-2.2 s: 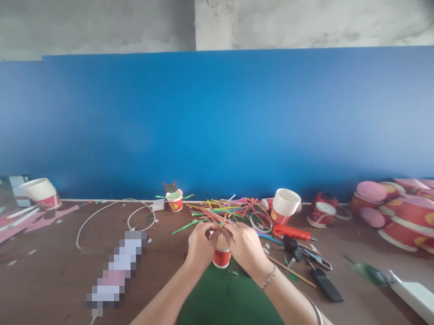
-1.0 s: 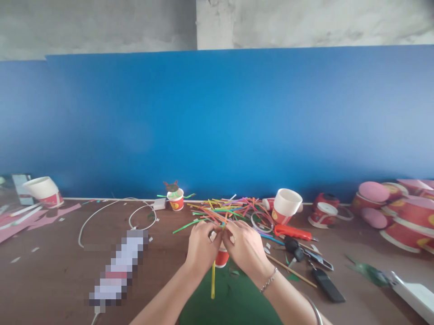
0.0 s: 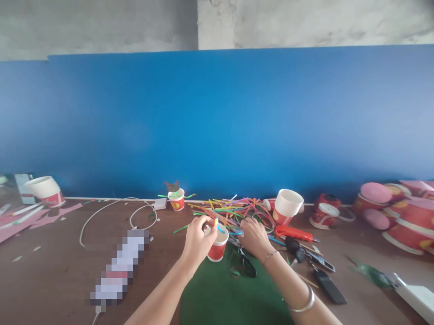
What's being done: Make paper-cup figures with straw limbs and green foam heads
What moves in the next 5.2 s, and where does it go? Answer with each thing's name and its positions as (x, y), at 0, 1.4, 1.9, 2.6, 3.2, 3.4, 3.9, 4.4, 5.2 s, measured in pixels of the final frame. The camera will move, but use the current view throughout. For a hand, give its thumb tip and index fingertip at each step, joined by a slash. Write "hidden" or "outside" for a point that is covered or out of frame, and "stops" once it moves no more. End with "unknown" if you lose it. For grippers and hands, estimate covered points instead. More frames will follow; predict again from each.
red paper cup with straw limbs: (218, 246) (216, 243) (218, 248) (222, 252) (220, 250) (221, 249) (221, 252) (223, 255) (223, 257)
dark green foam circle: hidden hidden hidden (217, 232) (214, 231) (216, 227) (230, 217) (224, 225) (222, 227)
small pale stapler: (237, 234) (228, 225) (235, 219) hidden hidden hidden hidden hidden hidden
left hand: (215, 224)/(213, 229) (210, 227)/(215, 222) (214, 226)/(215, 220) (217, 237)/(221, 216) (216, 232)/(214, 214) (213, 232)/(217, 218) (216, 229)/(222, 223) (217, 232)/(226, 226) (222, 232)/(223, 234)
right hand: (243, 233)/(242, 229) (229, 226)/(224, 222) (242, 220)/(236, 217) (223, 233)/(218, 236) (226, 234)/(221, 231) (226, 229)/(223, 222) (238, 215)/(232, 206) (233, 221)/(220, 215) (231, 224)/(219, 221)

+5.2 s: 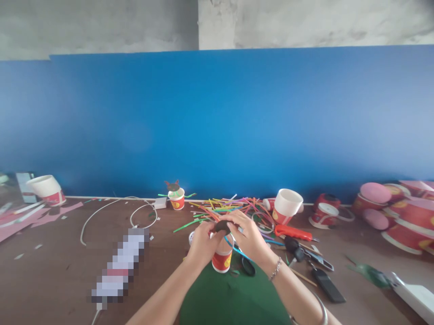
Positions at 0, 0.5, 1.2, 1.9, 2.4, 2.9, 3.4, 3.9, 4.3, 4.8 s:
red paper cup with straw limbs: (222, 256) (222, 254) (216, 250) (223, 253) (222, 258) (222, 255) (222, 255) (219, 250) stops
dark green foam circle: (222, 227) (223, 226) (216, 221) (218, 218) (220, 224) (219, 223) (218, 223) (215, 223) (211, 220) (211, 217)
black-handled scissors: (247, 262) (247, 262) (247, 262) hidden hidden hidden hidden hidden hidden (233, 256)
left hand: (221, 231)/(222, 234) (223, 230)/(222, 235) (219, 222)/(219, 222) (219, 218)/(219, 222) (225, 224)/(226, 224) (226, 225)/(226, 225) (224, 223)/(225, 227) (218, 219)/(220, 220) (214, 218)/(217, 222) (214, 220)/(218, 224)
right hand: (231, 223)/(218, 220) (225, 227)/(225, 229) (229, 219)/(225, 212) (214, 242)/(218, 225) (217, 246)/(222, 229) (218, 247)/(223, 227) (217, 247)/(223, 228) (232, 227)/(228, 218) unknown

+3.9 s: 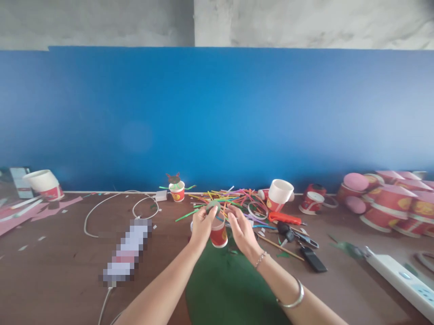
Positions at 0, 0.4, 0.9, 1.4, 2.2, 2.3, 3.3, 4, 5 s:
red paper cup with straw limbs: (218, 234) (217, 232) (218, 232) (220, 249) stops
thin white tape roll: (258, 210) (258, 210) (258, 210) (258, 210) (258, 210) (256, 208) (229, 204) (223, 217) (223, 216)
black-handled scissors: hidden hidden (231, 240) (246, 243) stops
left hand: (218, 207)/(219, 209) (213, 206)/(217, 210) (213, 208)/(217, 211) (216, 222)/(221, 217) (221, 217)/(225, 219) (219, 215)/(223, 217) (216, 215)/(223, 212) stops

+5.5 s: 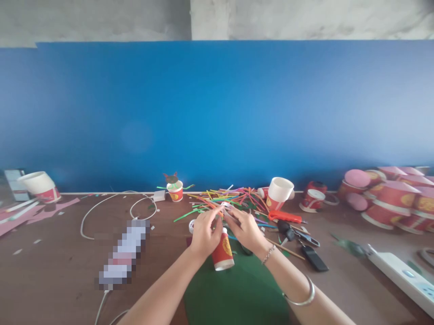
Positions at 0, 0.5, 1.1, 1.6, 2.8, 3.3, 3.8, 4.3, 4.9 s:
thin white tape roll: (225, 209) (224, 210) (227, 205) (228, 205) (225, 207) (228, 211) (247, 213) (257, 218) (257, 218)
left hand: (219, 219)/(224, 207) (216, 214)/(219, 214) (220, 211)/(220, 213) (222, 213)/(219, 205) (222, 216)/(223, 217) (222, 218)/(224, 220) (210, 207)/(220, 210) (212, 208)/(226, 212) (219, 215)/(220, 204)
right hand: (226, 217)/(228, 223) (225, 219)/(225, 227) (231, 220)/(225, 213) (227, 217)/(219, 208) (228, 217)/(223, 215) (227, 216)/(228, 223) (246, 216)/(242, 214) (228, 210)/(230, 216) (226, 214)/(226, 219)

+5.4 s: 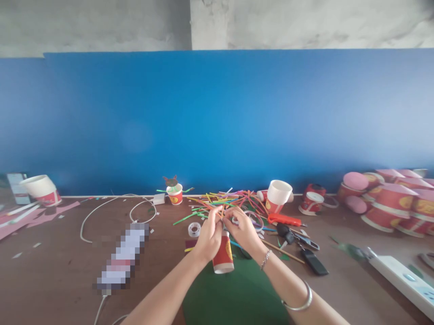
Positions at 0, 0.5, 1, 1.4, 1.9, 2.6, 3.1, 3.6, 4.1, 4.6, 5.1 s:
left hand: (222, 221)/(223, 207) (223, 223)/(225, 211) (221, 219)/(224, 222) (220, 221)/(224, 222) (220, 221)/(224, 222) (218, 220)/(224, 220) (220, 222)/(224, 223) (216, 217)/(219, 218) (213, 217)/(216, 218) (210, 215)/(213, 215) (203, 217)/(205, 216)
right hand: (225, 218)/(226, 223) (225, 217)/(224, 222) (229, 215)/(225, 213) (226, 219)/(223, 222) (226, 219)/(223, 224) (241, 213)/(241, 221) (229, 223)/(224, 223) (239, 218)/(234, 219) (238, 222)/(236, 218) (232, 222)/(232, 219) (228, 224)/(221, 223)

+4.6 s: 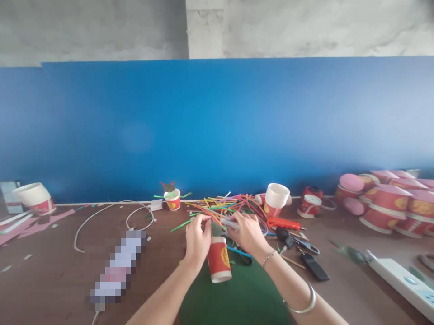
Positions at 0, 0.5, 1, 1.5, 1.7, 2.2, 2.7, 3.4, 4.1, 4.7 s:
red paper cup with straw limbs: (218, 260) (216, 261) (217, 269) (221, 270) (222, 270) (223, 271) (222, 268) (220, 263) (207, 258) (206, 257)
dark green foam circle: (216, 230) (213, 230) (215, 233) (216, 233) (216, 233) (217, 233) (217, 233) (214, 228) (204, 225) (203, 225)
small pale stapler: (231, 224) hidden hidden hidden hidden hidden hidden hidden (241, 227) (241, 227)
black-handled scissors: (243, 255) (243, 255) (243, 255) (243, 255) (243, 255) (243, 255) (243, 255) (243, 255) (228, 243) (224, 258)
left hand: (208, 221)/(211, 220) (201, 222)/(204, 221) (207, 221)/(208, 222) (211, 223)/(212, 223) (211, 223)/(212, 222) (214, 224)/(211, 217) (213, 221)/(214, 220) (211, 218)/(209, 228) (205, 214)/(202, 222) (203, 215)/(200, 222)
right hand: (231, 227)/(231, 224) (226, 229)/(220, 229) (220, 230)/(220, 227) (222, 230)/(222, 227) (222, 230)/(222, 227) (222, 230)/(222, 227) (223, 229)/(223, 226) (224, 222)/(222, 225) (234, 263)/(231, 266) (225, 283)/(223, 275)

